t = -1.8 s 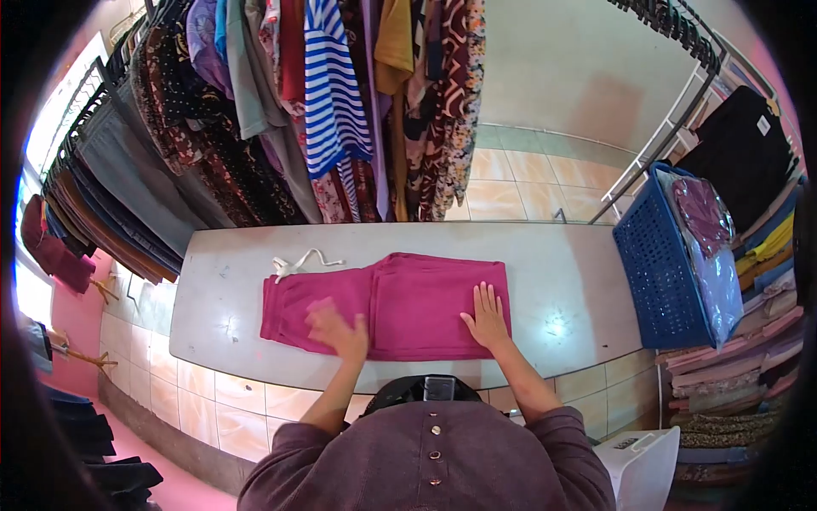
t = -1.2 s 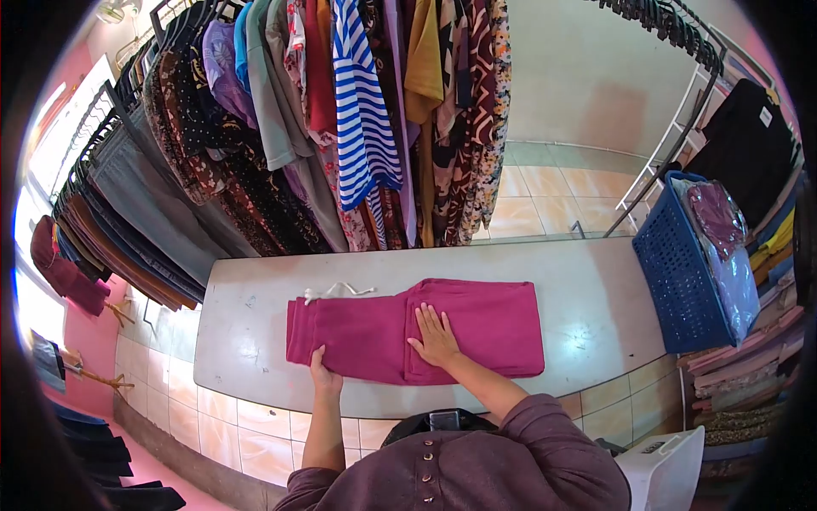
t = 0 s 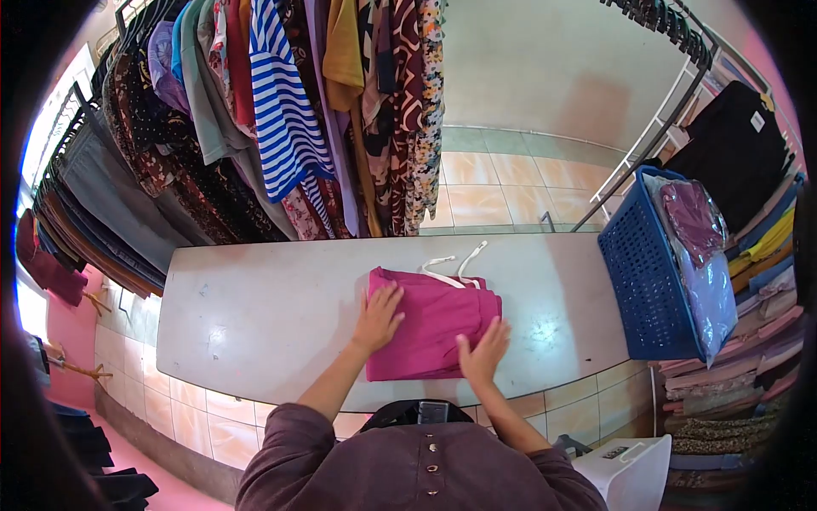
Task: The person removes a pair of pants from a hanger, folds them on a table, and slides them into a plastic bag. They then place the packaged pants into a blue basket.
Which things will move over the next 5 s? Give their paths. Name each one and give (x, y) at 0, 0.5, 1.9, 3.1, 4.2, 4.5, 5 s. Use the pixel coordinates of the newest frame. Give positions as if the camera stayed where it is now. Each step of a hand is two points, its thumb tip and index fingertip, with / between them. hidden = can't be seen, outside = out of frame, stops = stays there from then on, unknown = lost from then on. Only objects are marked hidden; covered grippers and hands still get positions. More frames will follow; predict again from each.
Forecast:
magenta drawstring pants: (431, 326) (449, 329) (451, 327) (450, 337) (465, 319) stops
left hand: (406, 321)/(399, 292) (417, 357)/(400, 350) (405, 349)/(404, 344) (408, 380)/(401, 383) (453, 373)/(451, 349) (447, 416)/(439, 387) (391, 463)/(388, 456)
right hand: (458, 338)/(495, 318) (450, 332)/(467, 302) (431, 346)/(417, 337) (470, 364)/(473, 344) (496, 372)/(512, 344) (498, 426)/(516, 402) (548, 477)/(550, 471)

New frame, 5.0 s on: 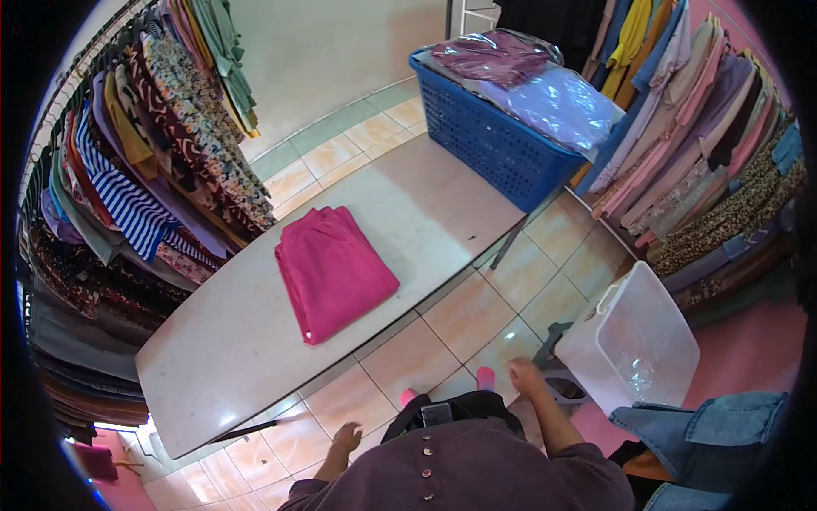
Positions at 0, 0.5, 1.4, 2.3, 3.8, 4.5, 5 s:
magenta drawstring pants: (332, 272) (332, 272) (332, 272) (332, 272) (338, 254) (363, 231) (363, 231)
clear plastic bag: hidden hidden (631, 350) (575, 295) (293, 318) (265, 322) (269, 328)
left hand: (362, 431)/(359, 426) (422, 423)/(416, 421) (447, 454)/(440, 453) (536, 313)/(523, 303) (245, 364)/(252, 364) (252, 338)/(229, 331) (289, 333)/(262, 321)
right hand: (514, 370)/(511, 363) (609, 357)/(621, 349) (591, 334)/(596, 333) (566, 309)/(568, 302) (366, 236)/(372, 229) (314, 321)/(303, 303) (302, 265)/(305, 242)

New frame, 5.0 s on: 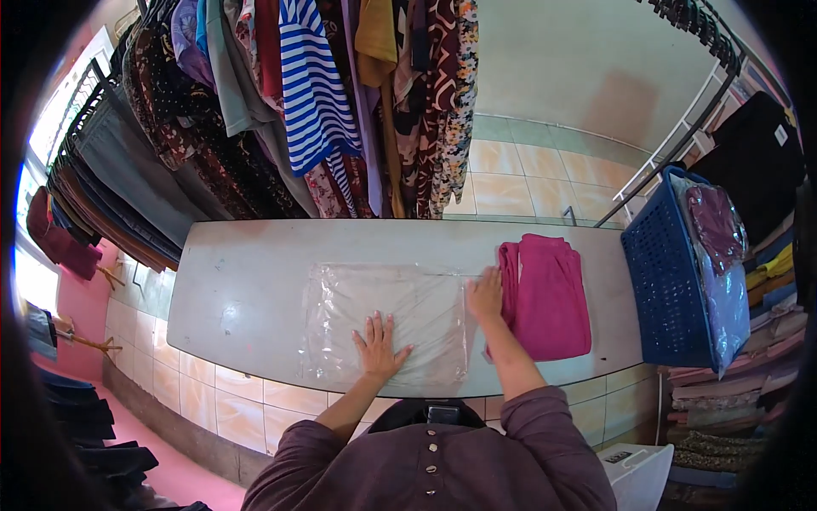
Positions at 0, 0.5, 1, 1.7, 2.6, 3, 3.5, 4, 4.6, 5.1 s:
clear plastic bag: (389, 326) (395, 326) (430, 256) (424, 286) (379, 309) (394, 328) (396, 327) (394, 328) (387, 246) (400, 292)
left hand: (411, 347)/(388, 316) (338, 282)/(342, 254) (344, 216)/(343, 219) (380, 347)/(378, 342) (341, 333)/(316, 305) (353, 359)/(332, 311) (358, 346)/(335, 315) (324, 288)/(322, 264) (285, 229)/(291, 214) (311, 349)/(317, 338)
right hand: (461, 286)/(478, 266) (458, 290)/(463, 278) (527, 287)/(524, 283) (429, 355)/(435, 330) (427, 359)/(432, 340) (435, 357)/(445, 332) (445, 343)/(459, 319) (450, 280)/(446, 259) (486, 239)/(485, 237) (459, 362)/(455, 354)

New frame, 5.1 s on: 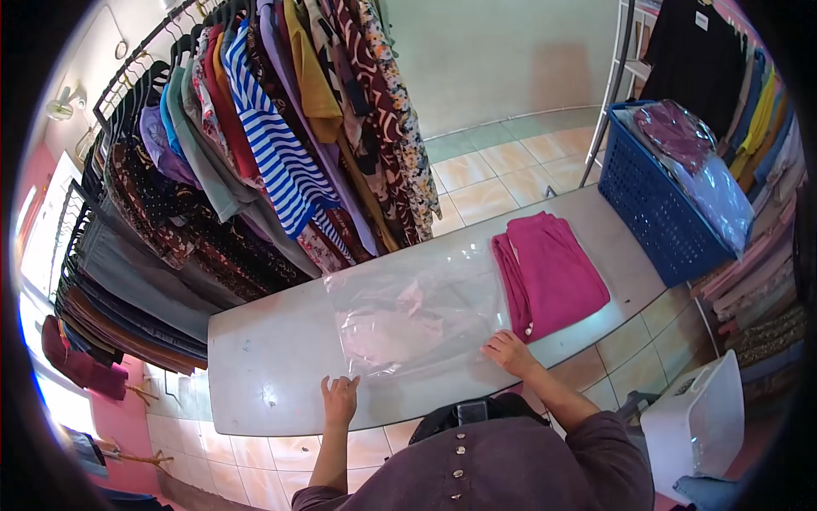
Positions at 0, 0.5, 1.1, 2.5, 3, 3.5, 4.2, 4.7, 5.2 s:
magenta drawstring pants: (549, 275) (549, 275) (543, 273) (578, 283) (579, 285) (570, 292) (555, 283) stops
clear plastic bag: (415, 310) (427, 339) (431, 327) (435, 313) (433, 314) (445, 308) (453, 315) stops
left hand: (353, 390)/(355, 378) (393, 382)/(367, 361) (461, 366)/(437, 346) (500, 342)/(478, 320) (494, 336)/(475, 318) (498, 316)/(486, 300) (518, 352)/(505, 331) (524, 355)/(514, 343) (524, 350)/(519, 344)
right hand: (490, 353)/(484, 347) (502, 356)/(499, 333) (577, 278)/(579, 277) (563, 280)/(550, 265) (563, 283)/(549, 269) (553, 292)/(536, 281) (551, 321)/(539, 294) (552, 331)/(535, 328) (544, 329)/(528, 323)

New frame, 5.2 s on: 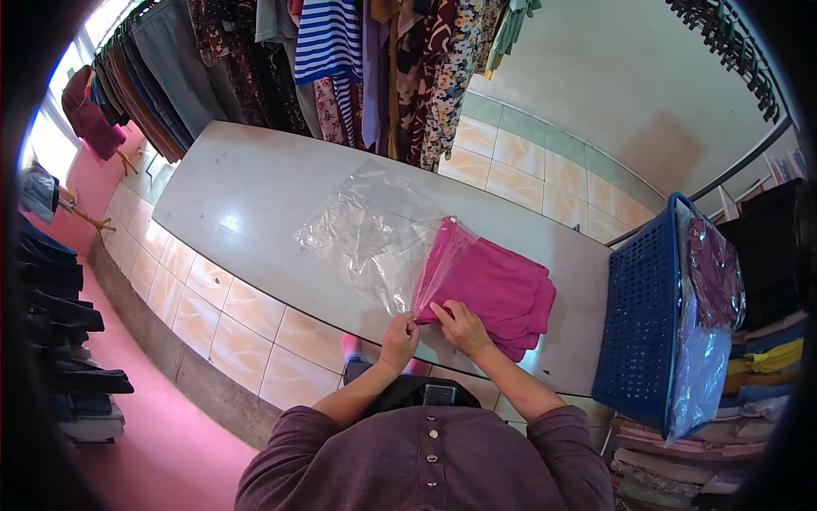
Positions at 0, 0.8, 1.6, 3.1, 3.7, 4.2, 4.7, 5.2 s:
magenta drawstring pants: (485, 286) (477, 282) (446, 289) (488, 233) (498, 191) (473, 254) stops
clear plastic bag: (383, 240) (387, 230) (434, 221) (489, 229) (502, 196) (471, 263) (472, 270) (469, 271)
left hand: (415, 325)/(413, 315) (420, 321)/(421, 309) (393, 276)/(397, 262) (411, 192)/(405, 216) (406, 155)/(392, 175) (395, 316)/(387, 316) (469, 278)/(459, 246) (405, 290)/(417, 268)
right hand: (447, 323)/(435, 303) (434, 323)/(429, 294) (487, 286)/(496, 290) (566, 245)/(562, 263) (603, 231)/(608, 250) (510, 349)/(515, 355) (481, 272)/(508, 250) (514, 313)/(529, 287)

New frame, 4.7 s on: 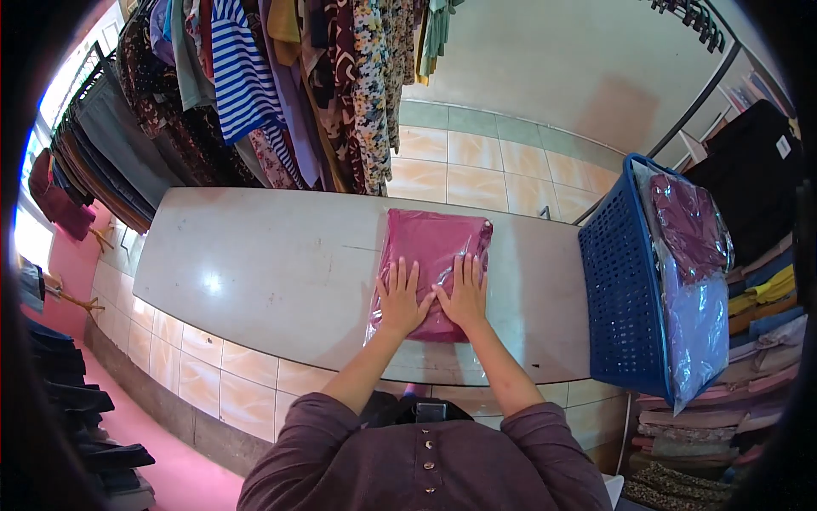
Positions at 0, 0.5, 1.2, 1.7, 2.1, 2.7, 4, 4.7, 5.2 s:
magenta drawstring pants: (434, 273) (432, 275) (452, 277) (437, 314) (437, 309) (438, 312) (705, 322) stops
clear plastic bag: (431, 286) (431, 287) (453, 274) (437, 301) (438, 297) (439, 300) (711, 318) stops
left hand: (429, 295)/(412, 266) (372, 319)/(378, 295) (367, 220)/(384, 227) (387, 229)/(389, 235) (430, 294)/(425, 267) (407, 354)/(395, 325) (708, 273)/(697, 246) (717, 278)/(704, 259) (713, 312)/(722, 281)
right hand: (440, 287)/(463, 258) (486, 317)/(495, 288) (534, 246)/(522, 247) (496, 245)/(496, 251) (432, 302)/(441, 271) (463, 351)/(488, 322) (720, 380)/(734, 358) (724, 358)/(723, 366) (709, 332)/(726, 314)

